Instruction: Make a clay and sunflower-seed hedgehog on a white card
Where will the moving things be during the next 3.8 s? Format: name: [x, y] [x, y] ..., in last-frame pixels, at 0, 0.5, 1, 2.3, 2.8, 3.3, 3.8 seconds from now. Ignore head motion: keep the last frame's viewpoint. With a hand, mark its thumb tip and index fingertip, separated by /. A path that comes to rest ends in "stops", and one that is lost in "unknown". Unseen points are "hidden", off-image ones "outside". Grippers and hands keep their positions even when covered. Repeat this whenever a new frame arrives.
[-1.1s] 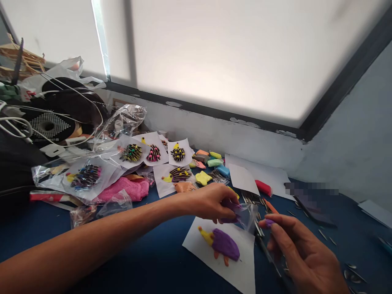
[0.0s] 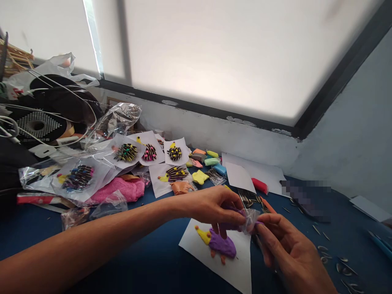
clear bag of purple clay: [241, 220] [245, 226] [240, 221] [233, 238] [241, 239] [203, 186] hidden
left hand: [249, 226]/[244, 225] [251, 230]/[251, 226] [250, 225]/[249, 223] [258, 224]/[255, 240] [274, 234]/[259, 242] [217, 177]/[216, 185] [213, 186]/[216, 191]
right hand: [256, 220]/[254, 221] [249, 229]/[257, 232] [254, 224]/[246, 223] unknown

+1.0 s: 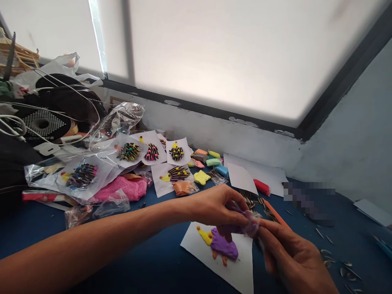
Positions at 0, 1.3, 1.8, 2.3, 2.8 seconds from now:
clear bag of purple clay: [243, 222] [235, 239] [244, 240] [205, 186] hidden
left hand: [253, 226]/[252, 224] [261, 226]/[259, 242] [278, 236]/[262, 244] [219, 177]/[218, 185] [215, 186]/[218, 192]

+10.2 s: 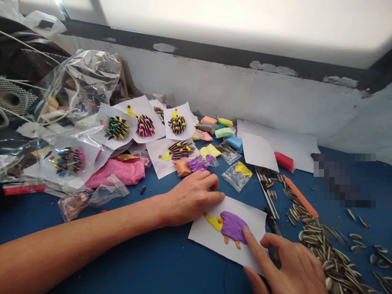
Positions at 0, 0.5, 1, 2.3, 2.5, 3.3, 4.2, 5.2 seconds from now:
striped sunflower seed: hidden hidden hidden hidden hidden hidden [270, 221] [227, 218]
left hand: [212, 197]/[221, 200] [212, 197]/[220, 200] [211, 197]/[220, 200] [212, 188]/[222, 191] [212, 189]/[223, 191] [218, 191]/[230, 182] [219, 190]/[229, 182] [216, 198]/[219, 201]

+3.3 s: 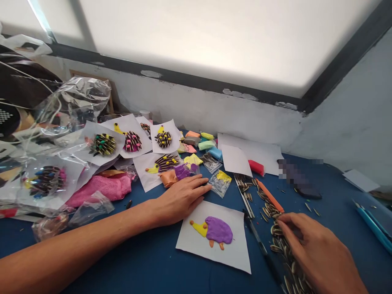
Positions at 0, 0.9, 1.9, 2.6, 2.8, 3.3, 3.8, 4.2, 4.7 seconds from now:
striped sunflower seed: hidden [243, 216] [209, 220] stops
left hand: [202, 197]/[212, 188] [202, 195]/[211, 188] [200, 203]/[203, 206] [200, 202]/[202, 206] [200, 203]/[202, 206] [200, 203]/[203, 206] [200, 204]/[204, 206] stops
right hand: [280, 219]/[276, 225] [249, 213]/[243, 215] [215, 221]/[208, 222] [213, 221]/[206, 221] [213, 221]/[205, 222] [212, 222]/[205, 224] [252, 196]/[249, 198] [249, 191]/[242, 187] [249, 195]/[246, 190]

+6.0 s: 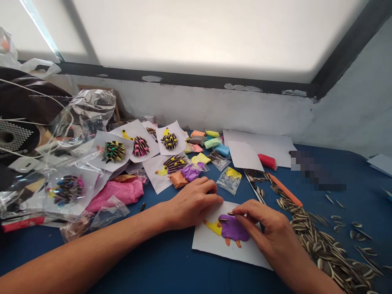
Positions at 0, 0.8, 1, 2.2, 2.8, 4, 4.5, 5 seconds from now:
striped sunflower seed: [232, 214] [224, 216] stops
striped sunflower seed: hidden hidden hidden hidden hidden [240, 215] [232, 213] [229, 215]
left hand: [214, 202]/[222, 205] [215, 201]/[222, 205] [214, 202]/[222, 205] [218, 203]/[224, 208] [218, 203]/[223, 208] [218, 202]/[228, 205] [210, 203]/[231, 208] [209, 206]/[235, 215]
right hand: [239, 213]/[231, 217] [232, 214]/[223, 219] [233, 214]/[222, 220] [275, 202]/[266, 197] [265, 201]/[265, 190] [246, 213]/[240, 218] [241, 213]/[232, 216] [238, 214]/[230, 221]

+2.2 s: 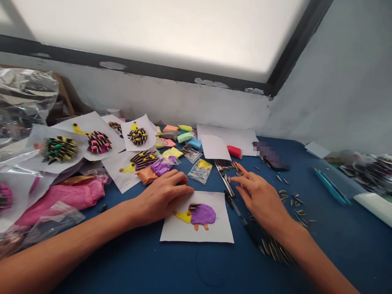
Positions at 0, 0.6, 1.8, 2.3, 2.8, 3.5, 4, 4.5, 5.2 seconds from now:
striped sunflower seed: hidden hidden [208, 200] [201, 199] [198, 201] stops
left hand: [187, 191]/[194, 195] [187, 191]/[193, 195] [186, 190]/[196, 192] [179, 193]/[199, 194] [178, 195]/[203, 200] [176, 197]/[202, 203] [178, 195]/[199, 196] [182, 194]/[199, 199] [182, 196]/[197, 199]
right hand: [238, 184]/[232, 181] [231, 184]/[231, 175] [212, 197]/[207, 202] [208, 197]/[199, 201] [204, 198]/[197, 206] [204, 199]/[197, 207] [236, 182]/[233, 183] [241, 192]/[244, 183] [224, 193]/[220, 197]

